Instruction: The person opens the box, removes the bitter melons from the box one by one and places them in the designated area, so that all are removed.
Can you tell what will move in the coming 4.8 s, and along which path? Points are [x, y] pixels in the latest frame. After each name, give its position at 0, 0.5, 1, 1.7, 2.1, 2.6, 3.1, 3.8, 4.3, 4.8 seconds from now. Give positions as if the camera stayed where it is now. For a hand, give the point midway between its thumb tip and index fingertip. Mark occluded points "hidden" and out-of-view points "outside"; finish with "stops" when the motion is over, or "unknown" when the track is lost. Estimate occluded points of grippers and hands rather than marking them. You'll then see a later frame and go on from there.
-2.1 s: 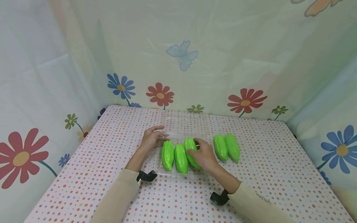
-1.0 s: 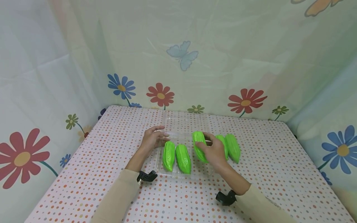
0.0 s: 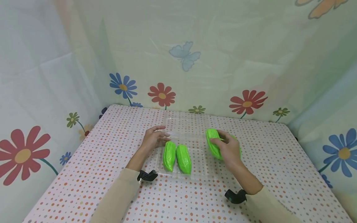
green bitter melon: [214, 143] [223, 141] [231, 141] [244, 140] [249, 141] [249, 144] [246, 148] stops
right hand: [222, 134] [232, 132] [240, 131] [253, 131] [257, 132] [258, 136] [254, 139] [255, 139] [261, 134] [252, 130]

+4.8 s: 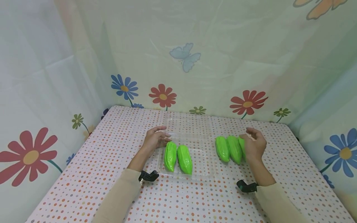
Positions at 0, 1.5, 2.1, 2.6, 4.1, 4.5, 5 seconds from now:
green bitter melon: [185, 160] [185, 160] [185, 160] [184, 159] [197, 150] [207, 143] [216, 143]
right hand: [253, 131] [207, 137] [194, 144] [191, 154] [204, 142] [215, 136] [225, 136]

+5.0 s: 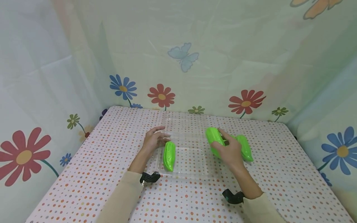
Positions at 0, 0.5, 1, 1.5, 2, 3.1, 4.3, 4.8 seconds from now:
green bitter melon: [215, 142] [224, 142] [234, 142] [245, 142] [255, 143] [252, 149] stops
right hand: [224, 135] [234, 135] [244, 134] [255, 134] [266, 137] [262, 142] [264, 141] [260, 135]

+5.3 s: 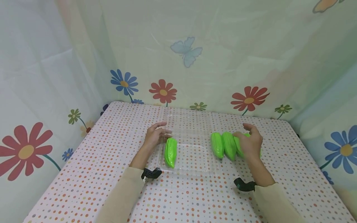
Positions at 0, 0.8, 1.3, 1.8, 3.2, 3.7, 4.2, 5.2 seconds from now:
green bitter melon: [171, 152] [171, 152] [171, 152] [171, 152] [170, 153] [173, 150] [183, 143] [225, 135]
right hand: [248, 128] [221, 128] [202, 133] [186, 143] [177, 149] [182, 142] [192, 137] [237, 131]

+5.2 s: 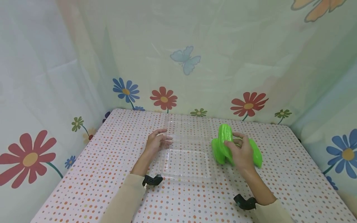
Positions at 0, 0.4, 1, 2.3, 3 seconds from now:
green bitter melon: [225, 140] [240, 140] [255, 141] [265, 150] [265, 151]
right hand: [238, 136] [252, 136] [269, 138] [277, 148] [278, 149]

